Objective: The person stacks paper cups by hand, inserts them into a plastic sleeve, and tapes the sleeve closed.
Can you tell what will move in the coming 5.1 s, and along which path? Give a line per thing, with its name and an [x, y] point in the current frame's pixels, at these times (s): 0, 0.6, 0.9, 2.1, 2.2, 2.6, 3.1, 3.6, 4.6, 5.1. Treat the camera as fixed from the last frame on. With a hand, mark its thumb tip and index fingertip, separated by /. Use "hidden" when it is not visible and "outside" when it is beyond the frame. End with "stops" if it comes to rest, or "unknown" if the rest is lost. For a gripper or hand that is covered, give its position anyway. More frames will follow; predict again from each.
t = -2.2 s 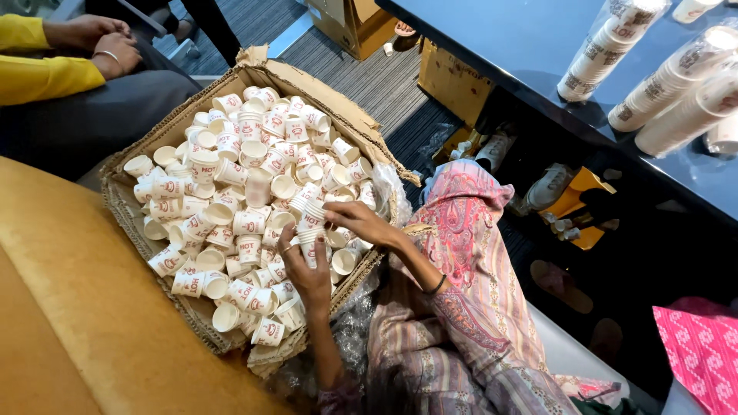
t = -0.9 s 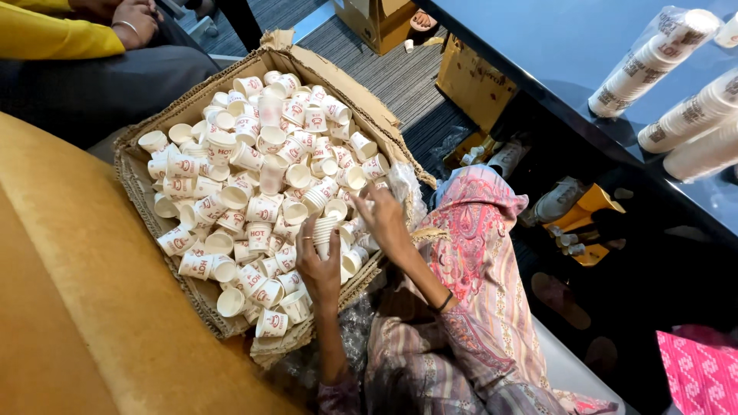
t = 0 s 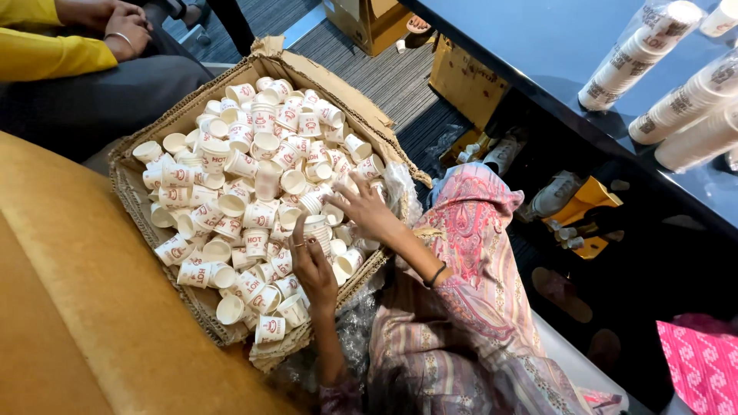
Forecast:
left hand: [310, 238]/[298, 213] [312, 231]/[302, 223] [315, 227]/[305, 219] [318, 228]/[299, 213] [316, 229]/[298, 214] [338, 234]/[314, 207] [316, 232]/[299, 212] [340, 232]/[309, 207] [325, 235]/[298, 217] [323, 234]/[294, 216]
right hand: [348, 223]/[326, 191] [369, 205]/[371, 181] [357, 213]/[355, 182] [352, 196]/[338, 165] [347, 195]/[340, 166] [329, 204]/[341, 214] [354, 221]/[340, 189] [335, 198]/[335, 180] [333, 226]/[325, 207] [368, 226]/[347, 203]

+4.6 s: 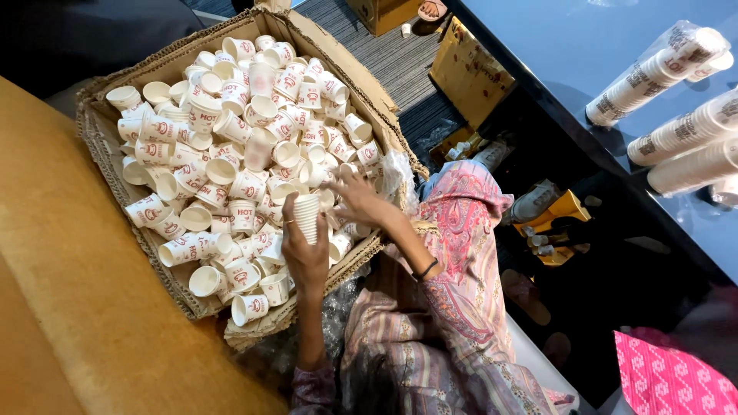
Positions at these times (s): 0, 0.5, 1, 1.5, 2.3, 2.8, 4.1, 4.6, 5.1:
stack of nested paper cups: [306, 217] [307, 217] [337, 222] [341, 224] [309, 212] [308, 214] [294, 214] [328, 216] [322, 212]
left hand: [323, 215]/[296, 192] [321, 214]/[293, 191] [349, 226]/[321, 187] [355, 238]/[348, 203] [321, 216]/[287, 188] [322, 216]/[285, 189] [309, 219]/[267, 193] [337, 222]/[308, 189] [333, 222]/[297, 187]
right hand: [330, 206]/[323, 185] [363, 210]/[344, 184] [343, 198]/[335, 188] [341, 210]/[340, 193] [347, 231]/[332, 199] [327, 201]/[323, 176] [333, 258]/[324, 240] [359, 158]/[355, 165] [333, 186]/[321, 185]

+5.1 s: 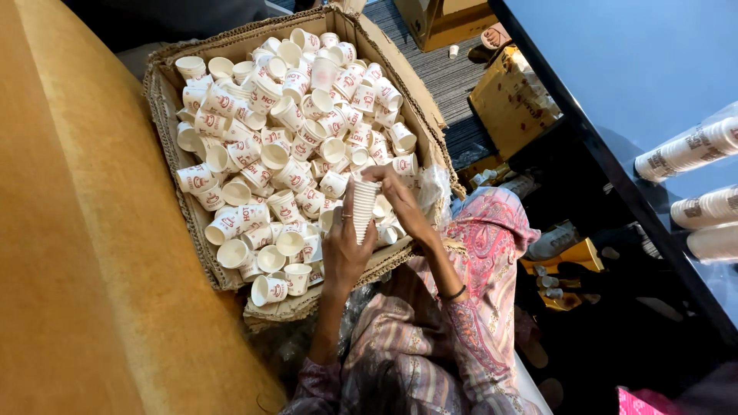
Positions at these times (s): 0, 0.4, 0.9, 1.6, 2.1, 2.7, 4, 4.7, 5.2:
stack of nested paper cups: [363, 210] [330, 206] [370, 208] [335, 193] [391, 249] [384, 246] [516, 250] [524, 255] [522, 255]
left hand: [371, 222]/[346, 182] [344, 214]/[304, 189] [374, 221]/[354, 180] [316, 188]/[347, 184] [390, 256]/[395, 209] [384, 254]/[392, 215] [367, 297]/[365, 278] [366, 292]/[367, 283] [408, 308]/[404, 301]
right hand: [379, 187]/[365, 184] [367, 237]/[360, 214] [431, 162]/[417, 157] [427, 178]/[395, 190] [415, 236]/[418, 201] [446, 217]/[456, 187] [564, 254]/[509, 231] [573, 260]/[507, 232] [567, 260]/[502, 231]

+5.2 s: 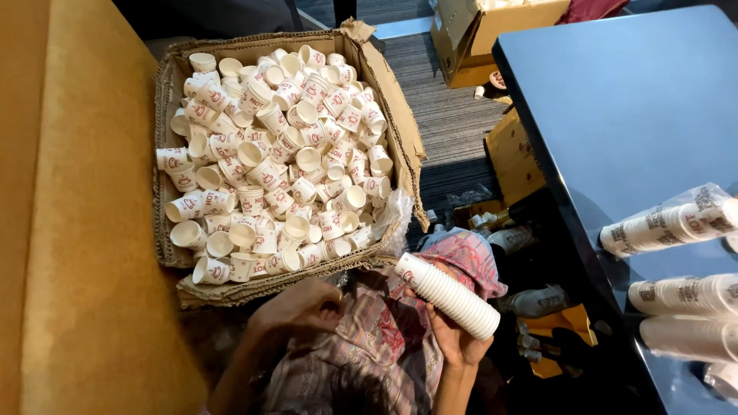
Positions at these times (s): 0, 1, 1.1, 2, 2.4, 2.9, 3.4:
stack of nested paper cups: [447, 296] [368, 314] [360, 304] [374, 291] [352, 300] [351, 302] [337, 311]
clear plastic sleeve: hidden [350, 209] [353, 207] [357, 189] [355, 234] [281, 191] [334, 221]
left hand: [333, 321]/[332, 314] [333, 195]/[330, 190] [335, 205]/[331, 198] [317, 242]/[317, 234] [317, 238]/[315, 234] [250, 198]/[247, 193] [302, 223]/[299, 213]
right hand: [484, 310]/[440, 268] [372, 299]/[372, 274] [364, 297]/[366, 271] [379, 330]/[395, 261] [363, 294]/[368, 269] [350, 299]/[361, 273] [334, 298]/[340, 270]

